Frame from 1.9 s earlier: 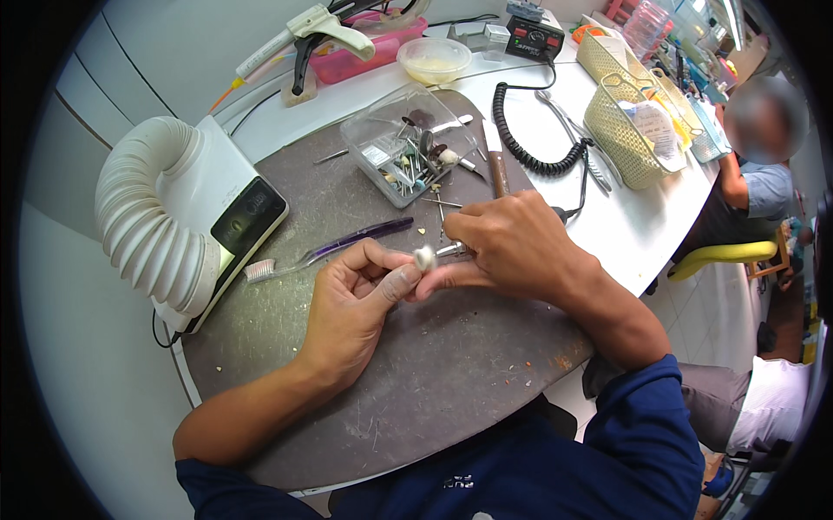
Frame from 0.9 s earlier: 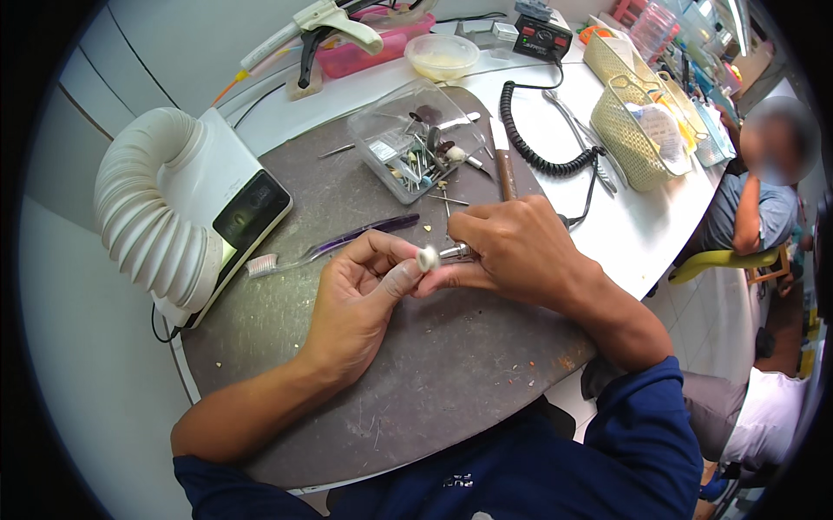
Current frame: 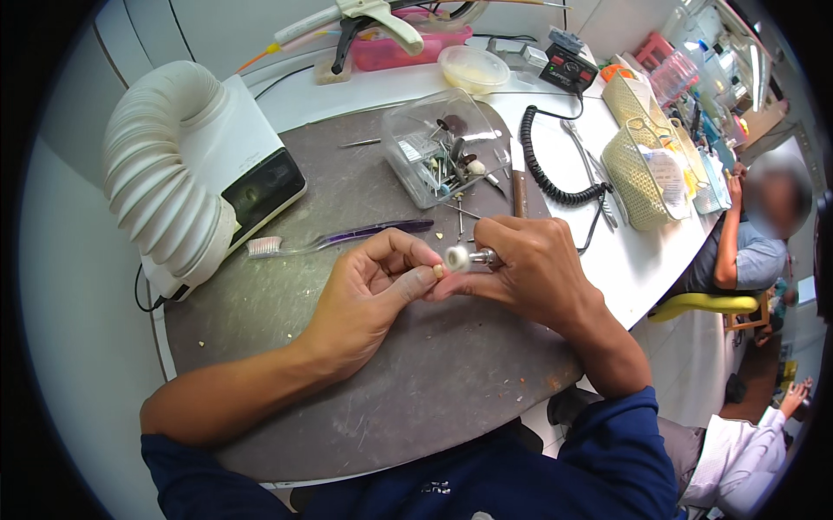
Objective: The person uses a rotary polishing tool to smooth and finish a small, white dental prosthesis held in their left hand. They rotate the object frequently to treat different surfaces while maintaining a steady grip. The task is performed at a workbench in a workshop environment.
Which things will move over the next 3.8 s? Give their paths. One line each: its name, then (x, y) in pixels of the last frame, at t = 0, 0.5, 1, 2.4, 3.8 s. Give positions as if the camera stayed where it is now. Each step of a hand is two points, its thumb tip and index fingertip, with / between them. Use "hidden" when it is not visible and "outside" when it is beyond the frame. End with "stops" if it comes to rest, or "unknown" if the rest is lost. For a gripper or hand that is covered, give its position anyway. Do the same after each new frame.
small white dental prosthesis: (439, 270) (438, 274) (442, 273) (441, 270) (356, 292)
rotary polishing handpiece with white buffing wheel: (489, 257) (479, 269) (481, 256) (482, 260) (436, 245)
left hand: (433, 272)/(433, 262) (435, 275)/(427, 264) (436, 278)/(428, 267) (434, 272)/(432, 265) (356, 296)/(350, 281)
right hand: (444, 291)/(498, 257) (440, 300)/(493, 263) (441, 294)/(497, 259) (440, 298)/(495, 260) (455, 265)/(432, 221)

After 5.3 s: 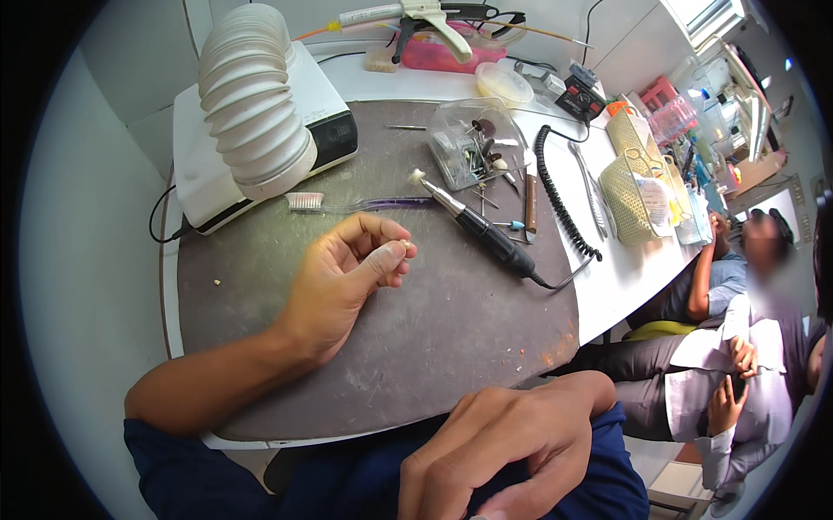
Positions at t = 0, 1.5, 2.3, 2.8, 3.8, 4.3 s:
small white dental prosthesis: (405, 244) (401, 248) (399, 236) (408, 256) (417, 261) (416, 263)
rotary polishing handpiece with white buffing wheel: (482, 230) (482, 230) (465, 219) (460, 247) (455, 251) (455, 261)
left hand: (403, 248)/(402, 242) (399, 254)/(398, 239) (395, 243)/(395, 231) (401, 260)/(404, 249) (410, 265)/(398, 257) (415, 269)/(402, 258)
right hand: outside (426, 243)/(438, 226) (463, 237)/(466, 212) (420, 287)/(473, 260) (419, 283)/(468, 258) (418, 290)/(465, 261)

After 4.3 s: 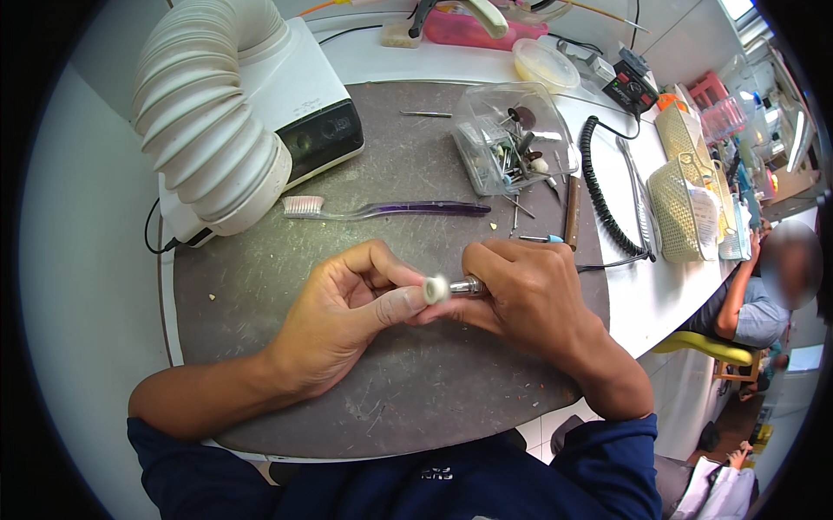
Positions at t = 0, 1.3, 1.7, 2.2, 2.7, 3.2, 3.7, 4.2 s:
small white dental prosthesis: (426, 294) (430, 295) (428, 297) (431, 298) (431, 299) (404, 293) (382, 275) (385, 269)
rotary polishing handpiece with white buffing wheel: (475, 287) (474, 275) (475, 286) (473, 280) (474, 282) (449, 281) (431, 268) (436, 261)
left hand: (424, 302)/(410, 287) (422, 303)/(409, 291) (423, 302)/(410, 290) (425, 304)/(409, 294) (422, 303)/(408, 296) (404, 291)/(384, 284) (375, 280)/(368, 269) (373, 278)/(373, 264)
right hand: (429, 318)/(488, 283) (427, 316)/(494, 281) (432, 323)/(494, 284) (433, 323)/(496, 281) (429, 322)/(496, 284) (415, 315)/(472, 272) (406, 303)/(458, 265) (406, 303)/(460, 262)

